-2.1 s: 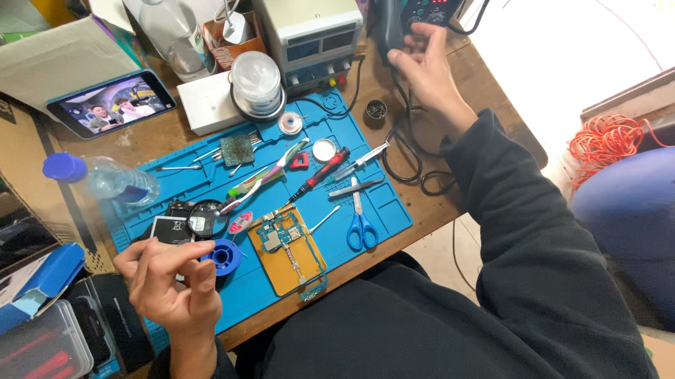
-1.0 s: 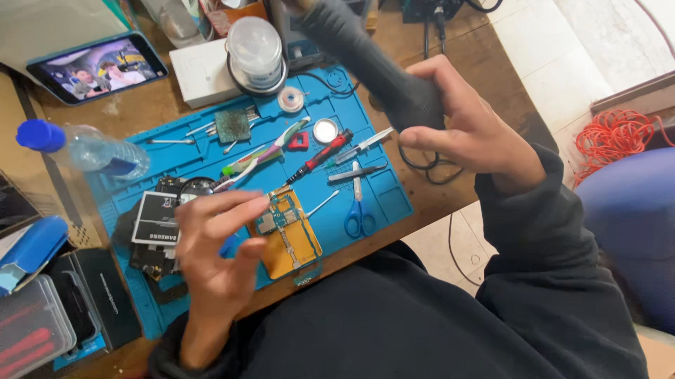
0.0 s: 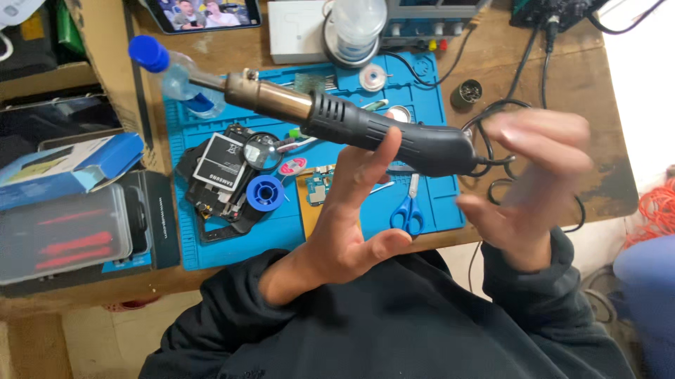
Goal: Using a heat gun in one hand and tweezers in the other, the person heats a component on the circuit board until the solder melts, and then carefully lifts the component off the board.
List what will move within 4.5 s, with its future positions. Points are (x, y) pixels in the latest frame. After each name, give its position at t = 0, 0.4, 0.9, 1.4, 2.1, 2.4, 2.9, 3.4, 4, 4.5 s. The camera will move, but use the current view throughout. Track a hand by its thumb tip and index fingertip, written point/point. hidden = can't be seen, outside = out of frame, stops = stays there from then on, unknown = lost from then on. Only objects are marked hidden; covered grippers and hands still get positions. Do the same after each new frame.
black heat gun with metal nozzle: (353, 124) (356, 129) (402, 156) (439, 123) (456, 120) (449, 126) (442, 123) (419, 118) (414, 101) (419, 111)
black curved tweezers: (401, 172) (401, 172) (401, 172) (401, 172) (401, 172) (418, 175) (383, 184) (330, 212) (258, 213) (270, 208)
left hand: (407, 243)/(396, 142) (409, 262)/(403, 153) (423, 266)/(444, 199) (401, 213)/(413, 181) (404, 195)/(400, 188) (397, 203)/(403, 198) (374, 222)/(390, 197) (322, 218)/(323, 211) (270, 225)/(299, 230) (279, 220)/(295, 234)
right hand: (462, 205)/(510, 143) (411, 237)/(395, 216) (509, 191)/(476, 136) (542, 182)/(521, 120) (554, 180)/(533, 119) (544, 178)/(521, 118) (531, 173)/(512, 120) (509, 158)/(487, 108) (498, 144)/(470, 101) (495, 153)/(473, 111)

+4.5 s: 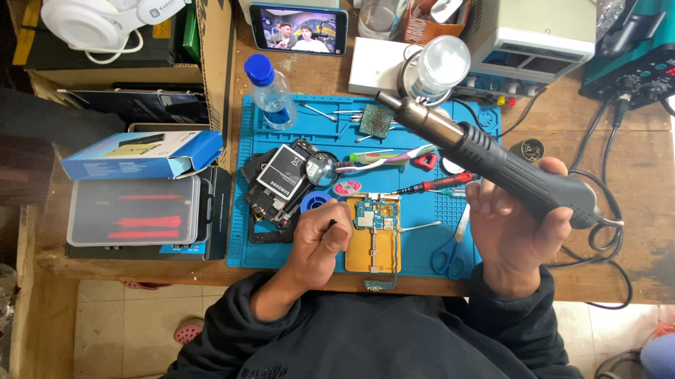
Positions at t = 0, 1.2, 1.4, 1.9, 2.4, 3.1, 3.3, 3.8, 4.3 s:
black heat gun with metal nozzle: (491, 160) (474, 168) (473, 168) (466, 171) (462, 170) (455, 171) (453, 169) (472, 130) (512, 83)
black curved tweezers: (333, 223) (344, 232) (348, 236) hidden hidden hidden hidden hidden hidden
left hand: (341, 237)/(347, 252) (374, 238)/(367, 244) (378, 240)/(371, 245) (384, 246)/(377, 250) (385, 249)/(383, 253) (361, 277)/(362, 272) (361, 268)/(361, 270) (369, 264)/(363, 262) (367, 265)/(365, 262)
right hand: (565, 215)/(548, 171) (547, 220)/(536, 167) (547, 221)/(536, 168) (543, 221)/(533, 169) (538, 223)/(525, 171) (537, 225)/(526, 172) (530, 224)/(524, 168) (534, 196)/(543, 139) (608, 132)/(544, 128)

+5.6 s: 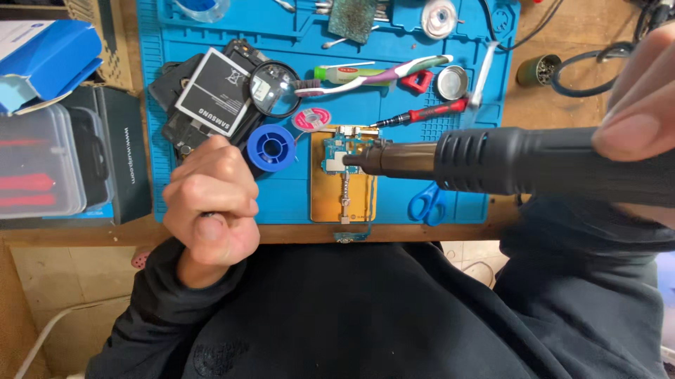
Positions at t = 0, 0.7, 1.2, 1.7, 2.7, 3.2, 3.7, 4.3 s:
black heat gun with metal nozzle: hidden (489, 180) (477, 175) (469, 172) (472, 175) (512, 167) (503, 167) (502, 170)
black curved tweezers: (211, 216) (231, 186) (262, 184) (280, 186) (289, 190) (294, 188) (301, 190) (306, 190)
left hand: (211, 218)/(249, 207) (230, 202)/(279, 177) (258, 195)/(295, 176) (263, 192)/(292, 178) (283, 187)/(304, 181) (284, 192)/(297, 182) (298, 193)/(311, 185) (303, 197)/(316, 182)

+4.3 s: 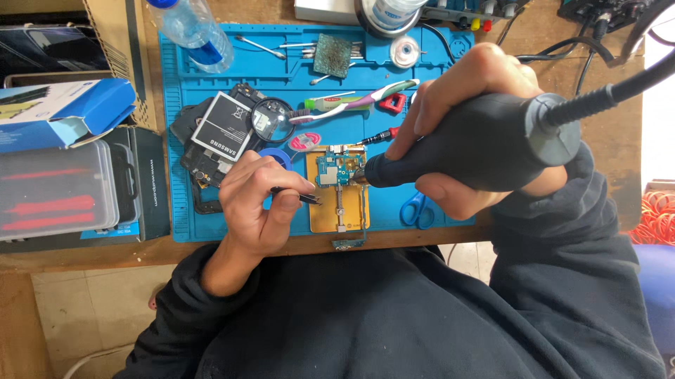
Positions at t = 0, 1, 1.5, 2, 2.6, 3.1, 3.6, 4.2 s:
black curved tweezers: (296, 196) (295, 198) (286, 191) (292, 197) (300, 198) (303, 197) (322, 197) (311, 198)
left hand: (292, 199)/(306, 192) (302, 199)/(311, 196) (290, 194)/(297, 189) (288, 202)/(296, 196) (306, 198)/(303, 203) (311, 198)/(309, 203) (343, 199)/(321, 203) (303, 197)/(318, 195)

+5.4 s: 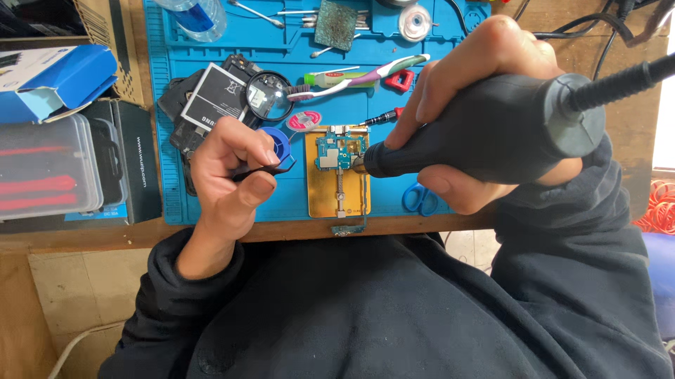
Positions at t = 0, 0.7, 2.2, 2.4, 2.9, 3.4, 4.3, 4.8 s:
black heat gun with metal nozzle: (443, 139) (449, 130) (455, 130) (455, 132) (450, 134) (449, 128) (452, 117) (454, 116)
black curved tweezers: (262, 171) (268, 158) (275, 157) (280, 162) (280, 168) (283, 166) (287, 166) (289, 166)
left hand: (266, 183)/(264, 165) (254, 162)/(268, 158) (267, 157)/(276, 158) (272, 163)/(281, 161) (276, 172)/(285, 166) (280, 169)/(288, 164) (284, 169)/(291, 164) (288, 171)/(292, 166)
right hand: (423, 183)/(435, 113) (424, 174)/(445, 95) (428, 177)/(446, 100) (429, 178)/(445, 102) (421, 179)/(440, 107) (424, 174)/(442, 95) (423, 163)/(444, 86) (427, 163)/(446, 87)

